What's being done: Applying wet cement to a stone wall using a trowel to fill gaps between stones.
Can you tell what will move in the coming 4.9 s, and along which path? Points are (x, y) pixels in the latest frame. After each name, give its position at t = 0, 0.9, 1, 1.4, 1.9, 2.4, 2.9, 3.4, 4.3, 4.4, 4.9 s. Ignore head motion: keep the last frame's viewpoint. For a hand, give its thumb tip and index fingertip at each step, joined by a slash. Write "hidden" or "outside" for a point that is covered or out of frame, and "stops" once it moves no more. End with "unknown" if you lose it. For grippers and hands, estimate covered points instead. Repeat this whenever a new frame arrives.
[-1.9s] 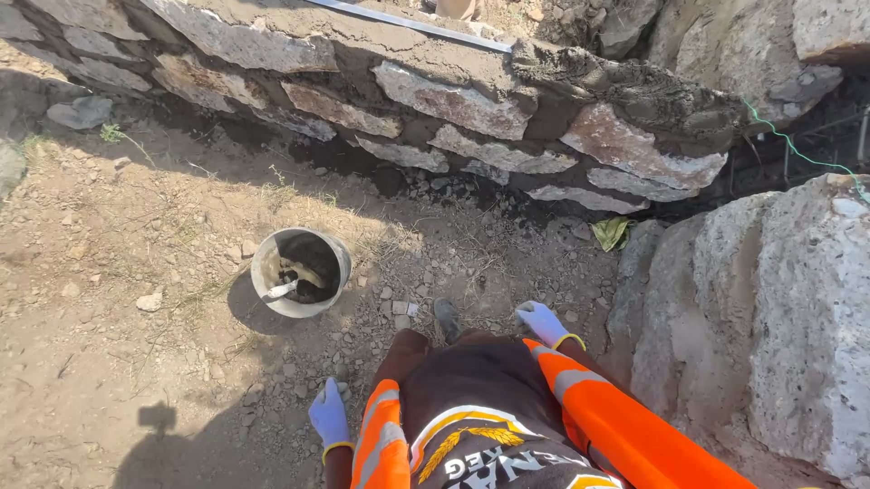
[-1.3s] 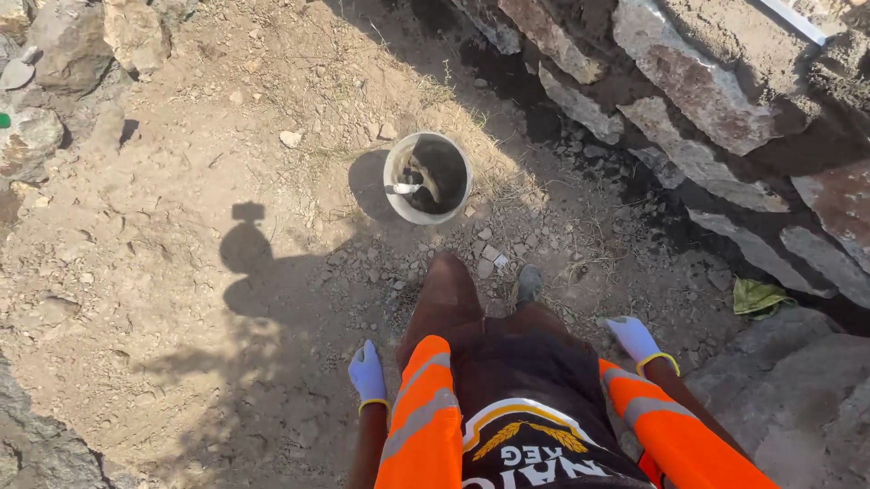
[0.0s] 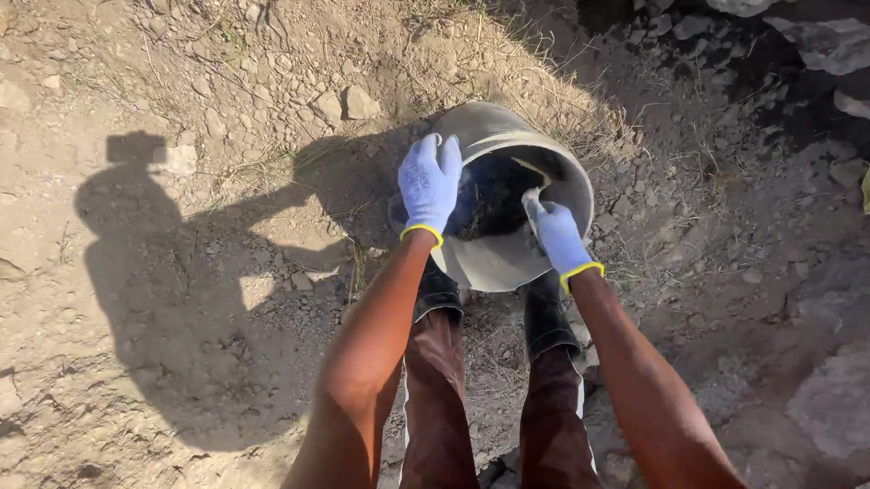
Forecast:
trowel with pale handle: (536, 187) (483, 194) (482, 186) (489, 249) (466, 203) (491, 216) (497, 186) (481, 197) (497, 224) (525, 220) (496, 211)
left hand: (454, 140)/(440, 137) (445, 135)/(437, 146) (444, 135)/(438, 147) (445, 132)/(439, 144) (439, 135)/(436, 146) (436, 131)/(432, 143) (436, 141)/(434, 157) (437, 141)/(432, 153) (433, 132)/(431, 146) (434, 130)/(430, 144) (423, 133)/(421, 153)
right hand: (521, 201)/(525, 209) (479, 214)/(482, 239) (482, 204)/(494, 225) (533, 272)/(537, 258) (459, 210)/(464, 219) (497, 233)/(496, 256) (499, 209)/(499, 207) (490, 233)/(490, 228) (515, 247)/(516, 251) (513, 268)/(515, 263) (498, 276)/(503, 261)

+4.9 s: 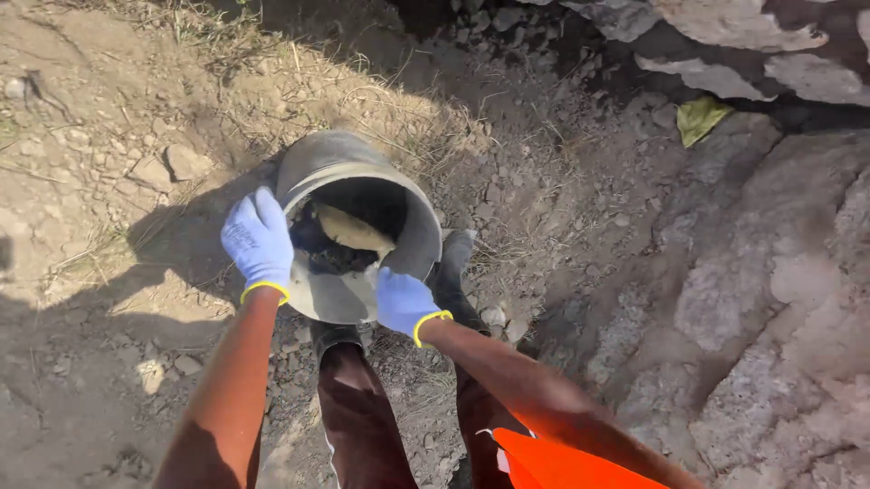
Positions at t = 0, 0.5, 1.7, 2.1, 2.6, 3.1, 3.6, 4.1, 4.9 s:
grey plastic bucket: (353, 228) (355, 229) (359, 227) (363, 219) (355, 218) (353, 219) (352, 217) (349, 223) (336, 224)
trowel with pale handle: (367, 242) (372, 257) (365, 244) (355, 252) (355, 258) (346, 211) (349, 244) (353, 224) (341, 215)
right hand: (387, 303)/(390, 286) (375, 311)/(389, 311) (351, 291)/(384, 300) (384, 325)/(375, 308) (406, 301)/(399, 290) (371, 254)/(356, 238) (369, 274)/(377, 273) (347, 241)/(364, 242) (342, 245)/(359, 243)

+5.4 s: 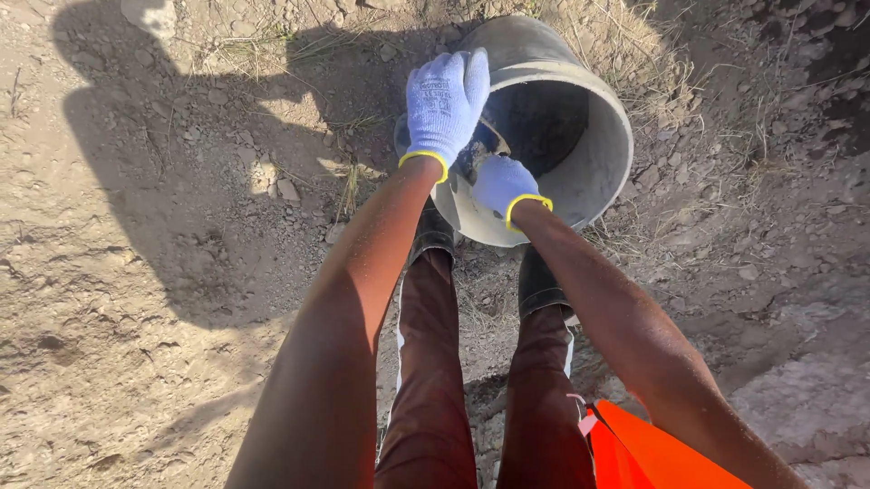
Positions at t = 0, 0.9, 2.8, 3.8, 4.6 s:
trowel with pale handle: (491, 141) (553, 215) (495, 171) (487, 168) (567, 160)
right hand: (485, 183)/(486, 191) (514, 251)/(513, 254) (485, 187)/(492, 199) (470, 188)/(488, 188) (550, 224)/(562, 217)

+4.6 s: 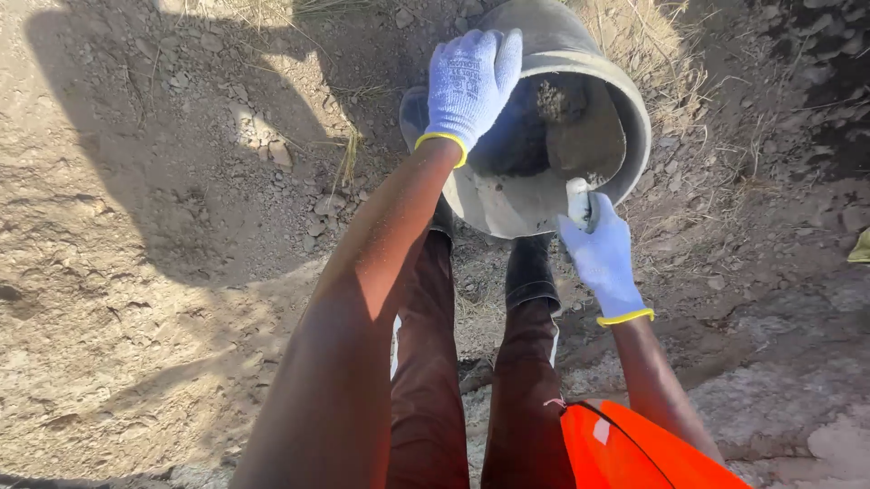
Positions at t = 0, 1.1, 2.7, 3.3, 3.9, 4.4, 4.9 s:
trowel with pale handle: (582, 152) (521, 161) (529, 169) (544, 96) (515, 117) (492, 129) (492, 134)
left hand: (518, 33)/(504, 54) (506, 33)/(502, 46) (468, 58)/(477, 60) (493, 28)/(487, 49) (489, 31)/(493, 40) (485, 43)/(497, 25) (468, 45)/(481, 22)
right hand: (557, 216)/(568, 210) (529, 226)/(526, 218) (519, 206)/(536, 220) (532, 161)/(528, 138) (496, 150)/(503, 165) (517, 170)/(497, 152) (486, 153)/(498, 159)

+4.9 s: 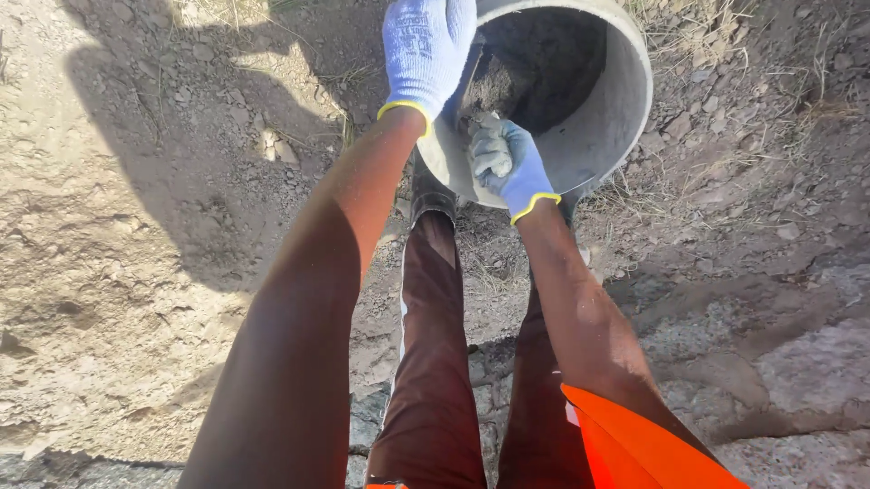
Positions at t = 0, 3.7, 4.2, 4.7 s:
trowel with pale handle: (487, 106) (550, 85) (499, 111) (498, 107)
right hand: (483, 128)/(497, 133) (560, 123)/(560, 120) (516, 195)/(514, 177) (490, 144)/(494, 155)

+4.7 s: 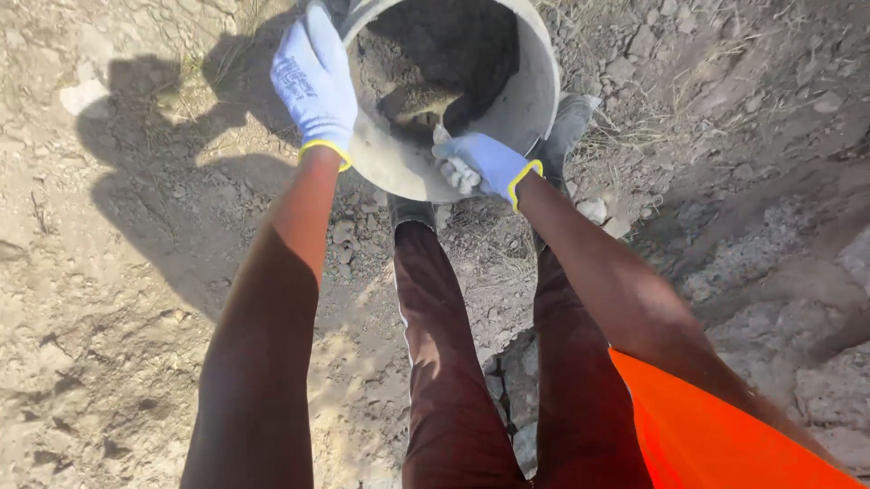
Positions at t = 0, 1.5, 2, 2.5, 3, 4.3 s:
grey plastic bucket: (443, 84) (446, 74) (428, 80) (441, 75) (440, 74) (426, 67)
trowel with pale handle: (430, 111) (453, 114) (457, 80) (438, 112) (425, 78) (454, 71)
right hand: (436, 148)/(442, 157) (448, 157)/(463, 179) (466, 151)/(464, 144) (443, 171)/(448, 185) (407, 137)/(424, 141) (441, 129)/(444, 138)

